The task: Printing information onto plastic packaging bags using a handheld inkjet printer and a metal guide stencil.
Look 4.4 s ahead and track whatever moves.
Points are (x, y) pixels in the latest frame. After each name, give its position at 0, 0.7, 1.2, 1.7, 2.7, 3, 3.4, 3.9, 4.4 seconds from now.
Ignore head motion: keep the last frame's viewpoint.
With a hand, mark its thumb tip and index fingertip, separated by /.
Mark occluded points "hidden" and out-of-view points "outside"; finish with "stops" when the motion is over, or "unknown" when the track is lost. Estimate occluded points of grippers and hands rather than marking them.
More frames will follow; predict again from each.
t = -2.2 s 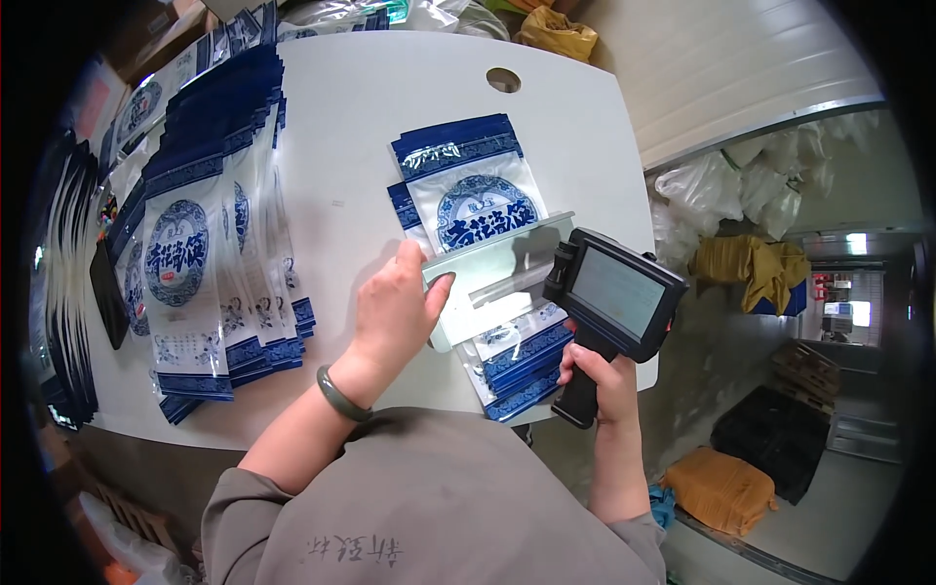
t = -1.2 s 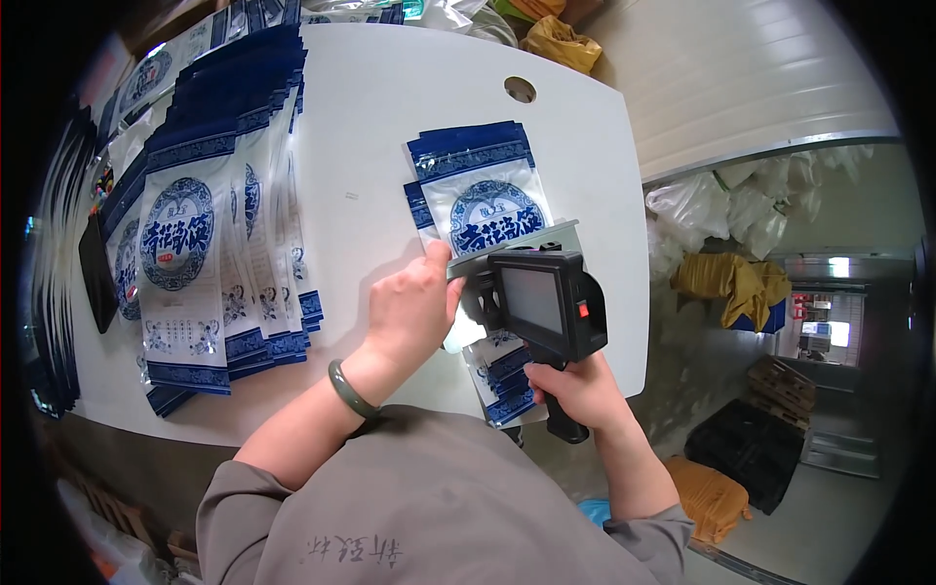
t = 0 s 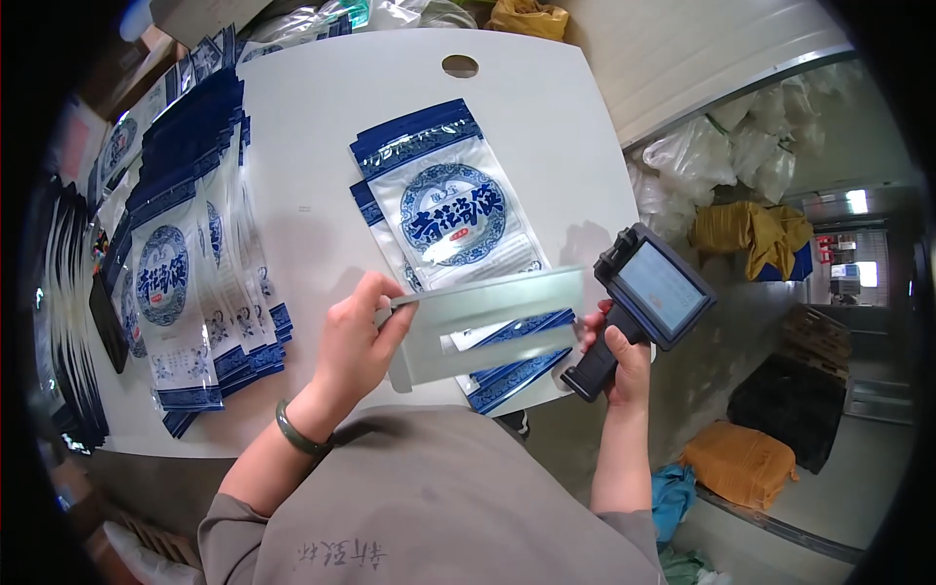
slotted metal guide stencil: (487, 328) (518, 355) (538, 343) (551, 329) (528, 352) (519, 356) (478, 262) (480, 261) (480, 272)
blue and white plastic bag: (461, 241) (461, 241) (438, 220) (427, 212) (168, 287) (169, 301) stops
left hand: (410, 310)/(397, 301) (443, 303)/(416, 299) (420, 234)/(399, 233) (420, 222)/(408, 222) (169, 289)/(166, 267) (458, 370)/(458, 321) (420, 269)/(415, 248) (421, 272)/(405, 249) (424, 279)/(418, 244)
right hand: (614, 328)/(606, 305) (613, 349)/(607, 320) (628, 346)/(614, 334) (631, 336)/(618, 329) (620, 344)/(608, 336) (613, 349)/(602, 317) (629, 338)/(613, 304) stops

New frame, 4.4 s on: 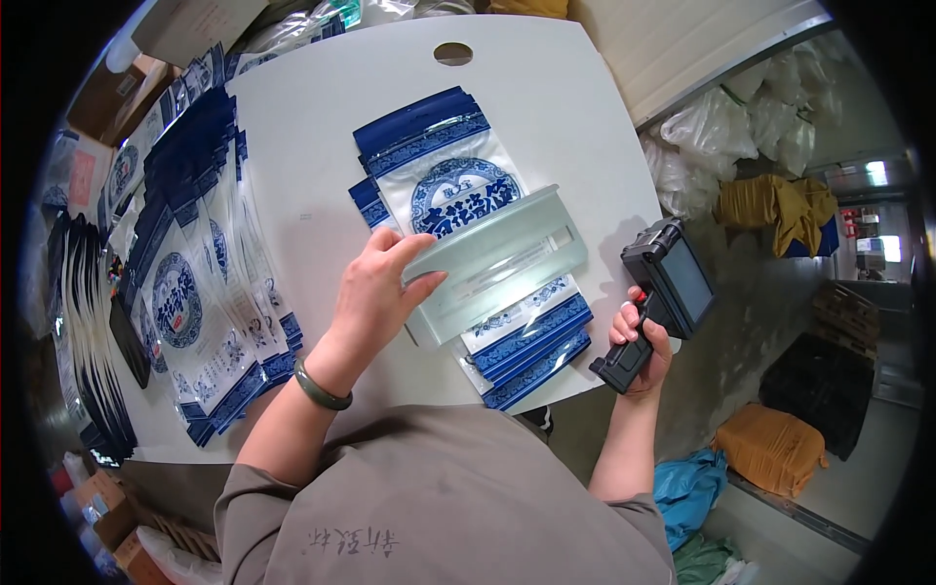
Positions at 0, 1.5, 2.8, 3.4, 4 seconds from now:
black handheld inkjet printer: (665, 288) (598, 278) (657, 230) (669, 289) (667, 288)
slotted metal guide stencil: (494, 266) (477, 266) (490, 257) (529, 354) (537, 354)
blue and white plastic bag: (472, 222) (472, 222) (472, 222) (472, 222) (439, 226)
left hand: (437, 277)/(428, 242) (426, 266)/(400, 239) (416, 258)/(406, 253) (450, 327)/(431, 320) (399, 214)/(362, 176)
right hand: (652, 327)/(634, 290) (569, 342)/(564, 320) (628, 265)/(623, 262) (627, 337)/(620, 303) (630, 344)/(619, 300)

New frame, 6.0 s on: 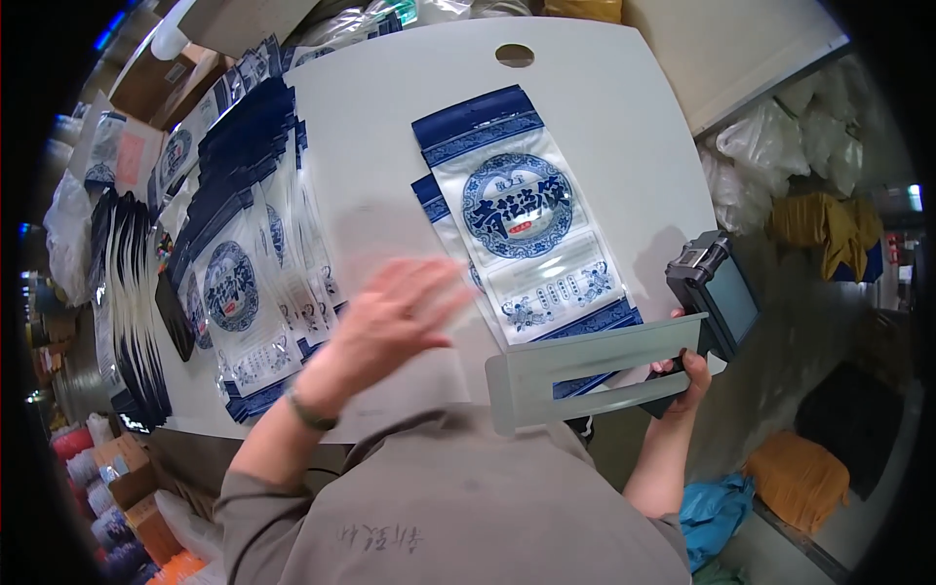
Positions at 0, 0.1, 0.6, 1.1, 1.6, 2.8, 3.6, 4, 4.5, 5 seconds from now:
black handheld inkjet printer: (712, 300) (708, 296) (710, 300) (709, 303) (709, 304) (590, 259) (575, 251) (571, 247) (752, 243) (721, 311)
slotted metal guide stencil: (597, 371) (591, 368) (590, 367) (548, 237) (545, 238) (522, 244) (508, 252) (507, 256) (532, 235) (580, 354)
blue and white plastic bag: (526, 231) (521, 229) (513, 199) stops
left hand: (410, 331)/(418, 275) (509, 345)/(539, 302) (527, 366)/(525, 339) (482, 240)/(479, 238) (474, 241)/(450, 239) (477, 240)/(459, 237) (478, 239)/(464, 238) (477, 237)/(461, 235) (459, 238)/(448, 243) (505, 322)/(490, 316)
right hand: (688, 361)/(673, 313) (685, 358)/(669, 311) (677, 353)/(664, 311) (686, 337)/(669, 302) (688, 337)/(671, 304) (590, 327)/(587, 296) (579, 328)/(575, 296) (582, 314)/(583, 288) (708, 264)/(701, 247) (667, 351)/(672, 319)

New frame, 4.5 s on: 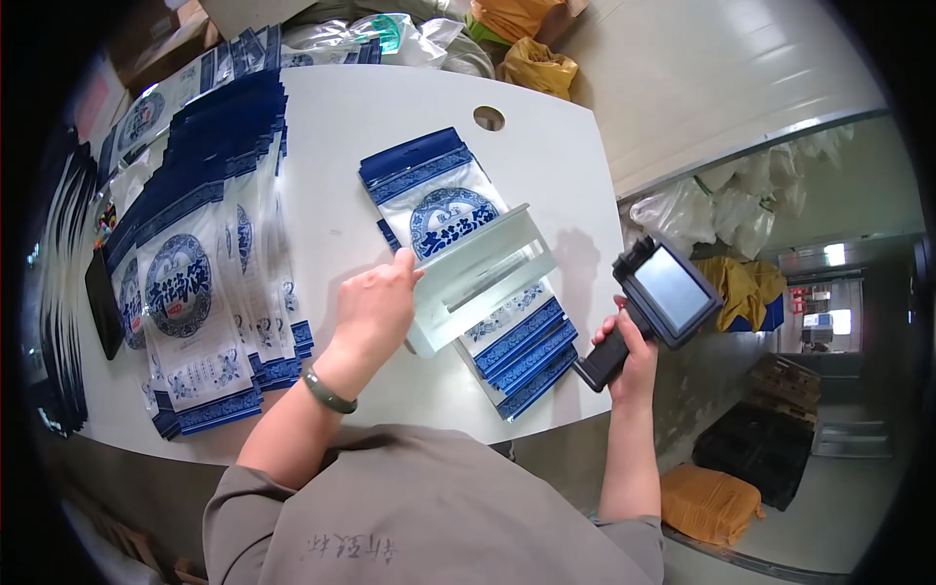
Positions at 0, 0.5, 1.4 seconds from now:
black handheld inkjet printer: (661, 300) (630, 352) (633, 354)
slotted metal guide stencil: (480, 279) (512, 384) (520, 410)
blue and white plastic bag: (462, 241) (462, 241) (282, 141)
left hand: (415, 272)/(403, 276) (451, 353)/(438, 346) (162, 250)/(162, 215)
right hand: (623, 315)/(617, 302) (584, 384)/(586, 359) (605, 397)/(595, 395)

